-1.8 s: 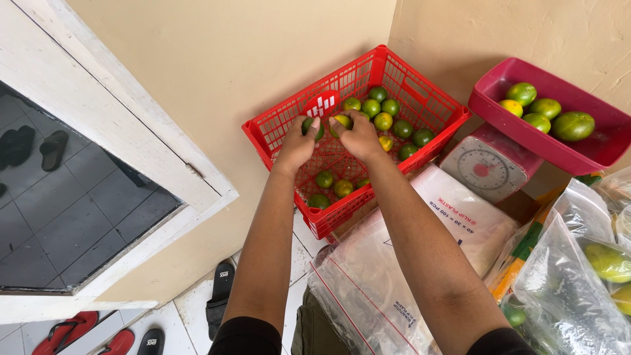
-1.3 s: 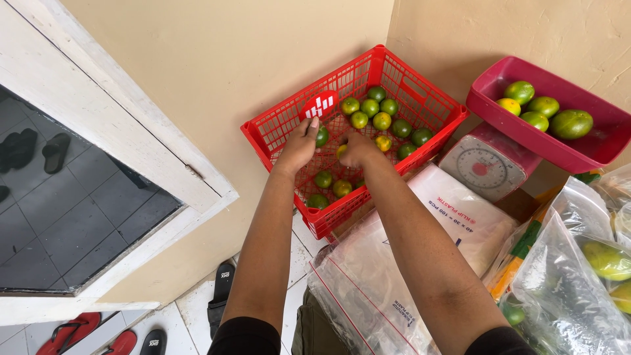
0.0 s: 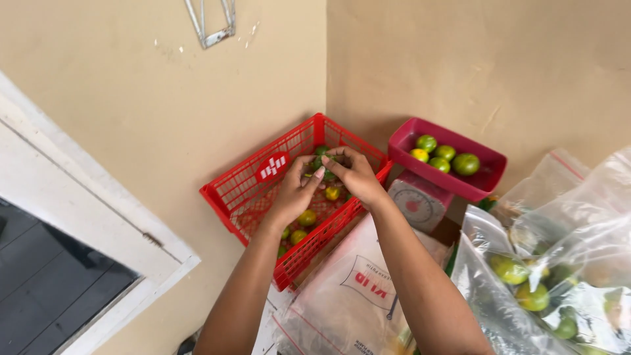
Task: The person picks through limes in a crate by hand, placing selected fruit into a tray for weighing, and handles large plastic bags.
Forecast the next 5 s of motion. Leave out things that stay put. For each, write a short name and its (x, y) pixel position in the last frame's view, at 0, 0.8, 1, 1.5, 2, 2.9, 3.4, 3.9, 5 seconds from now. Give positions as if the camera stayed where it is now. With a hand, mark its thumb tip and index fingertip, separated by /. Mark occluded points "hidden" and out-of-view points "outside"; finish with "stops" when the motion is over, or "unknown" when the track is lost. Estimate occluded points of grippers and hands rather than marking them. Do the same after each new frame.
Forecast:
dark green lime: (324, 167) (468, 152) (463, 160) (458, 161) (456, 160) (459, 172) stops
empty clear zip bag: hidden hidden hidden hidden hidden hidden hidden (339, 339) (365, 230)
left hand: (322, 170)/(320, 158) (446, 161)/(453, 153) (440, 165)/(447, 162) (434, 168)/(442, 164) (437, 172)/(447, 164) (357, 234)/(369, 218) (338, 285)/(346, 271) (342, 281)/(347, 264) (376, 253)/(368, 223)
right hand: (323, 158)/(326, 156) (460, 148)/(468, 141) (454, 158)/(459, 152) (454, 158)/(451, 153) (455, 158)/(450, 155) (373, 217)/(368, 211) (352, 315)/(357, 281) (357, 301)/(355, 285) (393, 204)/(388, 207)

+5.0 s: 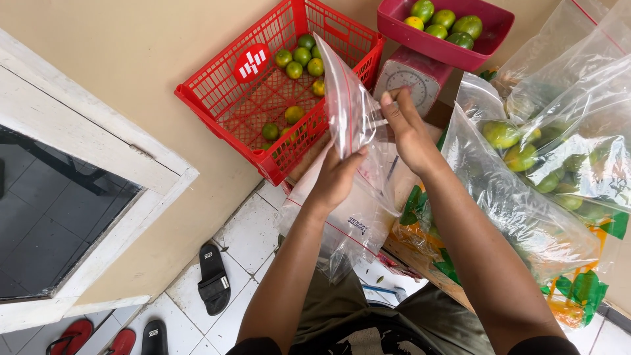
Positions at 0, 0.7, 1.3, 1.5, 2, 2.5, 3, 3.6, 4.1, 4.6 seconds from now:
empty clear zip bag: (355, 128) (363, 128) (354, 119) (352, 121) (343, 143) (352, 162) (359, 177) (349, 178) (366, 154) (359, 148)
left hand: (367, 150)/(358, 121) (341, 133)/(346, 116) (355, 139)/(348, 123) (346, 127)/(344, 116) (307, 156)/(313, 153) (307, 168)/(309, 186) (322, 183)/(320, 177) (279, 161)/(284, 187) (330, 171)/(327, 177) (341, 177)/(316, 176)
right hand: (385, 93)/(380, 101) (390, 114)/(378, 102) (374, 110)/(359, 103) (359, 130)/(357, 114) (359, 149)/(350, 153) (396, 151)/(393, 149) (402, 143)/(397, 138) (403, 149)/(393, 150) (429, 143)/(418, 152) (416, 149)/(403, 150)

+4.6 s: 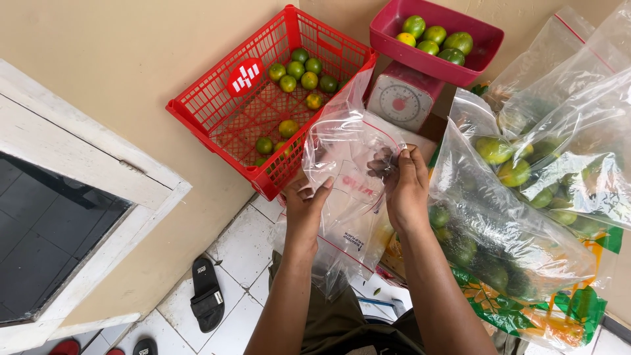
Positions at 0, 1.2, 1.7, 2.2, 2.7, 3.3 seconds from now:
empty clear zip bag: (349, 153) (363, 151) (359, 182) (326, 193) (358, 170) (356, 192)
left hand: (332, 181)/(308, 180) (319, 168)/(313, 164) (285, 176)/(293, 179) (235, 195)/(242, 183) (289, 185)/(279, 169) (291, 198)/(296, 194)
right hand: (405, 153)/(392, 154) (396, 154)/(398, 135) (430, 164)/(423, 146) (392, 203)/(391, 188) (436, 151)/(451, 141) (425, 169)/(409, 167)

